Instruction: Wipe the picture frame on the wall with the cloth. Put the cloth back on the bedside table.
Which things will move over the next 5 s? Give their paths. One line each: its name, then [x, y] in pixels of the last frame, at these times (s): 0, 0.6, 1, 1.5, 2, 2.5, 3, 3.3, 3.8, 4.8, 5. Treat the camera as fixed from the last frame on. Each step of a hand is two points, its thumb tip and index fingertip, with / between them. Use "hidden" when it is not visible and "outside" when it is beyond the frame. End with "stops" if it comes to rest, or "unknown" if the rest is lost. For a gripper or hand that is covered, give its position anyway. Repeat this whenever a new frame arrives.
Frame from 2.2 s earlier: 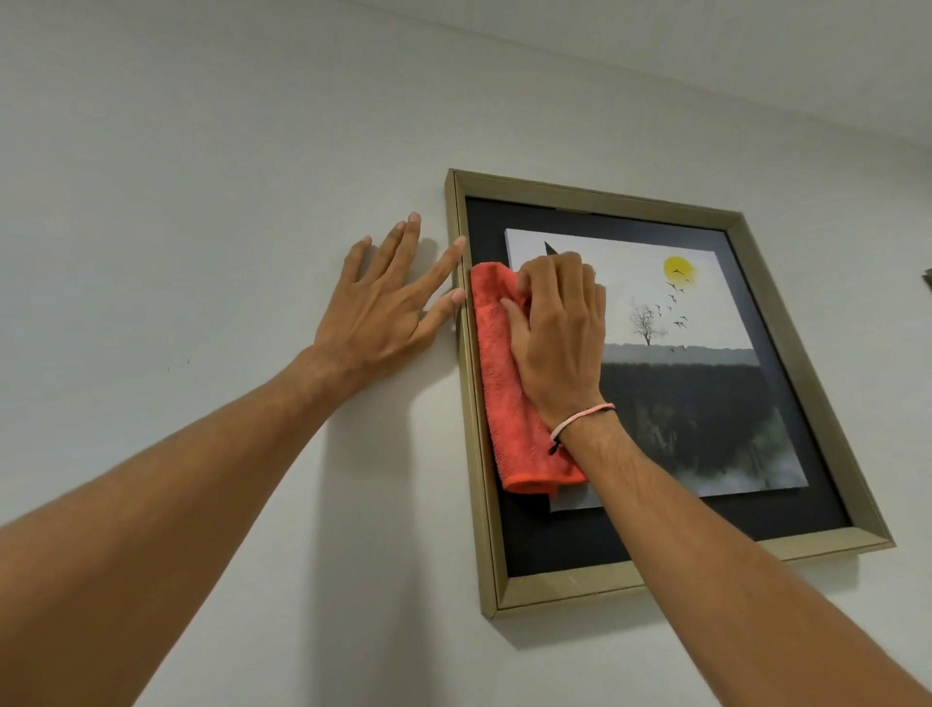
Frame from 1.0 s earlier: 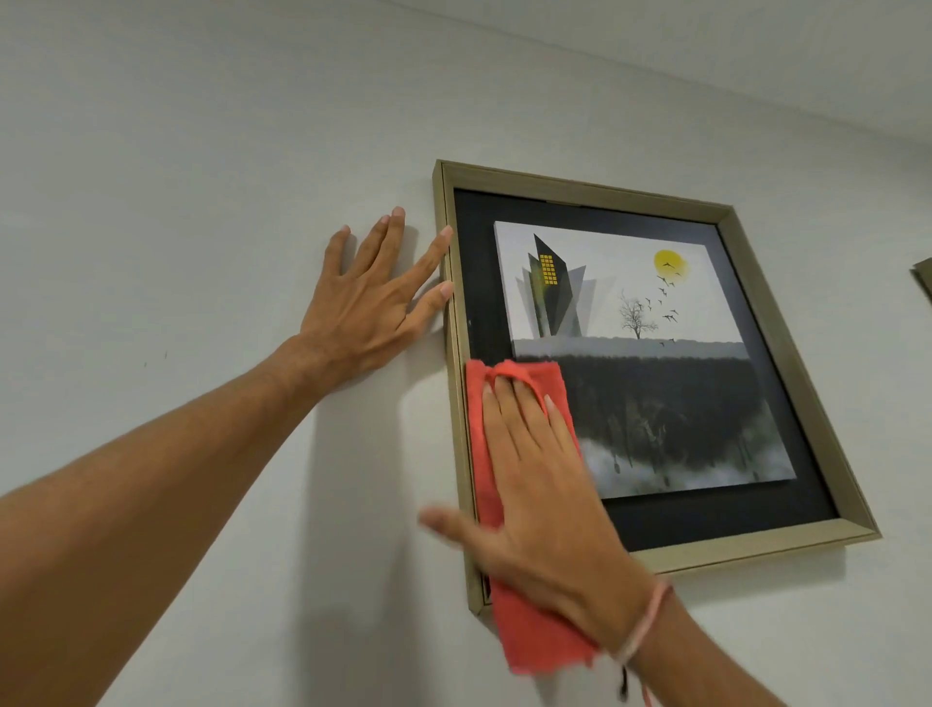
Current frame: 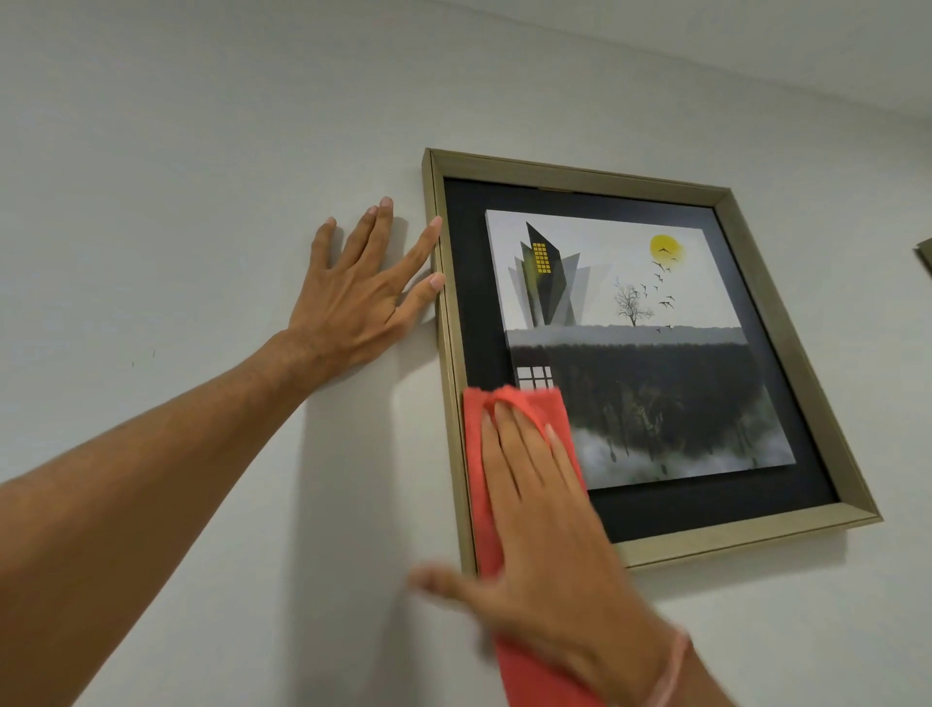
red cloth: [524, 551] [506, 442] [520, 500] [543, 599] [518, 477] [537, 594] [535, 680] outside outside hidden hidden
left hand: [431, 279]/[428, 213] [437, 286]/[430, 215] [437, 284]/[431, 215] [437, 286]/[431, 215] [435, 287]/[429, 213] [436, 285]/[430, 215] [440, 288]/[431, 218] [426, 324]/[416, 263] [398, 642]/[373, 521] unknown
right hand: [403, 574]/[483, 407] [398, 413]/[480, 302] [393, 511]/[483, 361] [405, 591]/[495, 437] [402, 379]/[474, 297] [402, 544]/[487, 402] [500, 624]/[498, 500] [531, 624]/[493, 522] [530, 639]/[552, 633] unknown

